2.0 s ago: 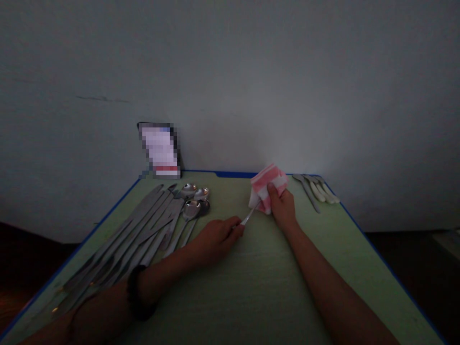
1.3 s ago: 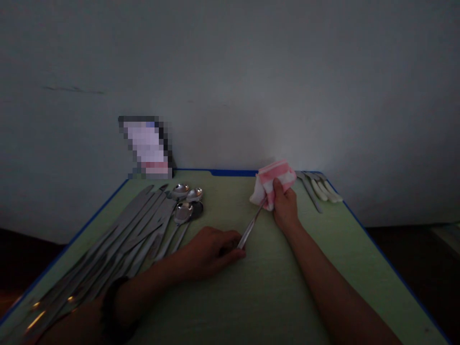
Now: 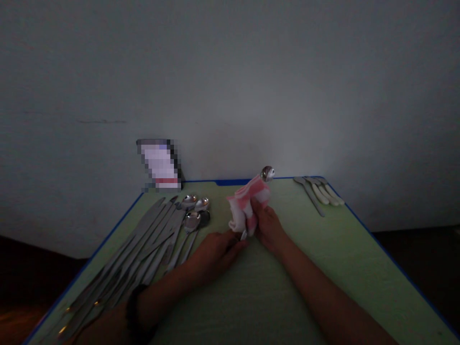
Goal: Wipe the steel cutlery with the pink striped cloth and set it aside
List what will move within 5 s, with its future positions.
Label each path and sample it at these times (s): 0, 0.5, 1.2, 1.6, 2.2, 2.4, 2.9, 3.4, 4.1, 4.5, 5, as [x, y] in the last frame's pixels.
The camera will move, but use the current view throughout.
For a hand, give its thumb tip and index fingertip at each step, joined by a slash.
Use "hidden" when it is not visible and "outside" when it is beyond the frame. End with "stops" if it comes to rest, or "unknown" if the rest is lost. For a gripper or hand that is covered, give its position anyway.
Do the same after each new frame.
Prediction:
pink and white striped cloth: [247, 204] [238, 206] [249, 205] [256, 202] [264, 200] [260, 199] [266, 196] [260, 195] [258, 202] [258, 202] [269, 194]
long steel spoon: [252, 202] [250, 202] [250, 241] [248, 243] [244, 238] [245, 237] [247, 237] [247, 235] [248, 242] [247, 239] [249, 229]
left hand: [245, 243]/[240, 250] [243, 234]/[235, 256] [251, 263]/[240, 275] [247, 262]/[237, 267] [244, 244]/[248, 254] [245, 244]/[247, 255] [246, 247]/[248, 257] [247, 247]/[249, 255] [250, 254]/[243, 265] [249, 251]/[243, 262] [246, 243]/[250, 253]
right hand: [256, 200]/[247, 208] [241, 211]/[237, 224] [259, 199]/[246, 209] [263, 198]/[255, 211] [262, 204]/[264, 194] [261, 198]/[260, 195] [268, 196]/[261, 204] [263, 196]/[257, 197] [260, 205]/[258, 205] [261, 204]/[260, 203] [274, 191]/[265, 199]

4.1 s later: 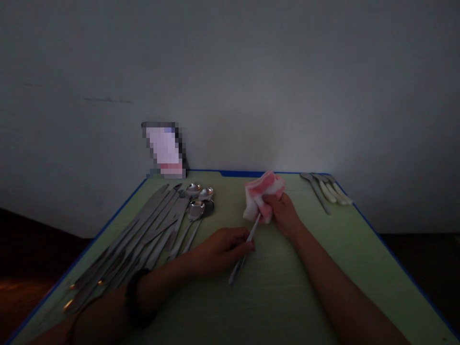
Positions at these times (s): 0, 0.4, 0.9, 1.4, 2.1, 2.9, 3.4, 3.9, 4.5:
pink and white striped cloth: [263, 195] [264, 195] [276, 188] [260, 191] [253, 194] [281, 176] [273, 181] [284, 179] [286, 177]
long steel spoon: [252, 234] [251, 231] [253, 222] [255, 208] [248, 205] [253, 197] [258, 210] stops
left hand: [254, 246]/[246, 257] [253, 243]/[246, 254] [250, 235]/[254, 245] [248, 229]/[246, 242] [245, 224]/[243, 237] [244, 224]/[246, 233] [249, 232]/[249, 240] stops
right hand: [265, 198]/[263, 198] [267, 197]/[266, 196] [282, 185]/[271, 192] [268, 189]/[259, 196] [255, 193]/[253, 193] [300, 170]/[292, 171] [283, 174]/[280, 172] [294, 171]/[288, 170] [295, 170]/[289, 169]

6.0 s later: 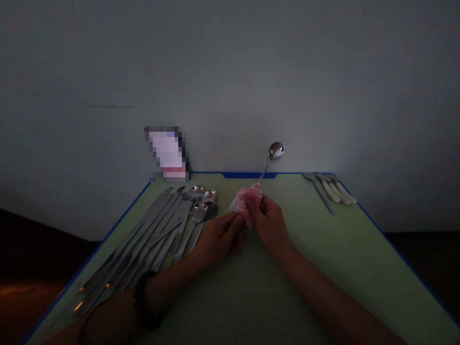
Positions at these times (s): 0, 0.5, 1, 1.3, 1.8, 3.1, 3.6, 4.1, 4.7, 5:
pink and white striped cloth: [245, 204] [265, 196] [256, 199] [265, 194] [281, 177] [259, 211] stops
long steel spoon: [259, 183] [260, 217] [250, 204] [255, 201] [259, 208] [250, 198] [322, 176] [325, 191] stops
left hand: [244, 219]/[243, 237] [252, 249]/[240, 263] [245, 223]/[250, 227] [247, 224]/[254, 224] [248, 227]/[256, 226] [242, 218]/[242, 232] [257, 241]/[252, 253] [257, 245]/[249, 257] stops
right hand: [249, 201]/[244, 199] [276, 188]/[272, 187] [266, 190]/[263, 187] [273, 185]/[270, 182] [283, 175]/[281, 170] [253, 196]/[248, 201] [318, 177]/[314, 180] [324, 191]/[321, 188] stops

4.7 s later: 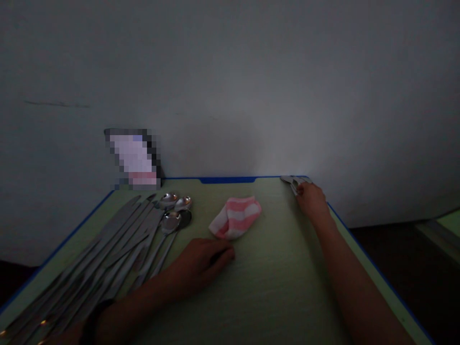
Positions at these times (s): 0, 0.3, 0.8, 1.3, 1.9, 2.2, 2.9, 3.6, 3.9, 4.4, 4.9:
long steel spoon: [299, 195] [298, 195] [289, 200] [285, 204] [285, 208] [288, 206] [295, 200] [295, 202] [292, 204] stops
long steel spoon: [296, 196] [296, 197] [288, 201] [283, 206] [283, 208] [287, 206] [293, 200] stops
right hand: [301, 195]/[297, 190] [299, 194]/[295, 190] [291, 198]/[284, 194] [287, 207]/[285, 200] [282, 206]/[284, 208] unknown

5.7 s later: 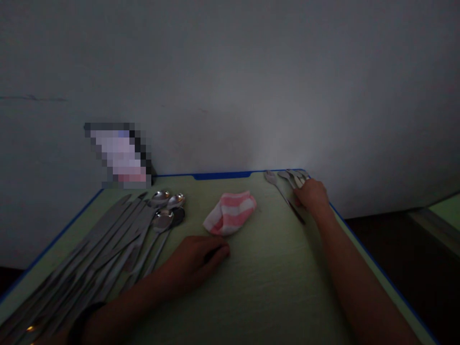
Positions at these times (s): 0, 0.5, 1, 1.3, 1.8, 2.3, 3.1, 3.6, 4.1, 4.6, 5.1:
pink and white striped cloth: [230, 213] [230, 213] [230, 213] [230, 213] [230, 213] [230, 213] [230, 213] [230, 213] [222, 217] [222, 220] [221, 221]
long steel spoon: [285, 196] [285, 196] [286, 199] [286, 202] [285, 208] [283, 207] [285, 197] [284, 195] [277, 199] stops
round-bowled steel spoon: [143, 229] [143, 229] [143, 229] [143, 229] [143, 229] [143, 229] [143, 229] [143, 229] [143, 229] [143, 229] [133, 240]
left hand: [227, 251]/[221, 264] [227, 251]/[220, 264] [228, 251]/[220, 265] [227, 251]/[220, 264] [228, 251]/[221, 263] [227, 251]/[220, 264] [227, 251]/[220, 264] [228, 251]/[220, 265] [226, 256]/[226, 263] [140, 217]/[131, 219] [155, 234]/[146, 235]

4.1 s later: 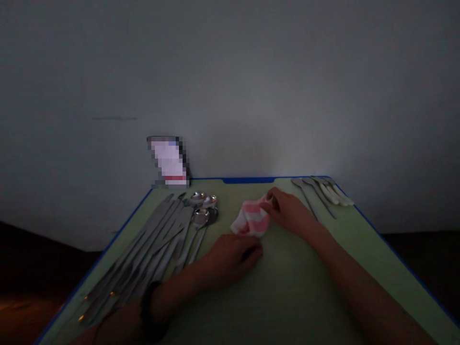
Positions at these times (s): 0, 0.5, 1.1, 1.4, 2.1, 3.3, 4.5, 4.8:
round-bowled steel spoon: [185, 227] [185, 227] [177, 232] [171, 218] [171, 216] [151, 208] [165, 224] [169, 229]
round-bowled steel spoon: [195, 230] [195, 230] [195, 230] [178, 222] [182, 238] stops
left hand: [258, 254]/[257, 261] [183, 212]/[176, 214] [194, 228]/[187, 228] [184, 214]/[180, 220] [183, 219]/[174, 230] [158, 210]/[159, 213] [172, 223]/[171, 225] [174, 224]/[171, 227]
right hand: [265, 206]/[268, 203] [264, 213]/[264, 209] [264, 212]/[263, 211] [263, 211]/[264, 211] [261, 212]/[264, 214] stops

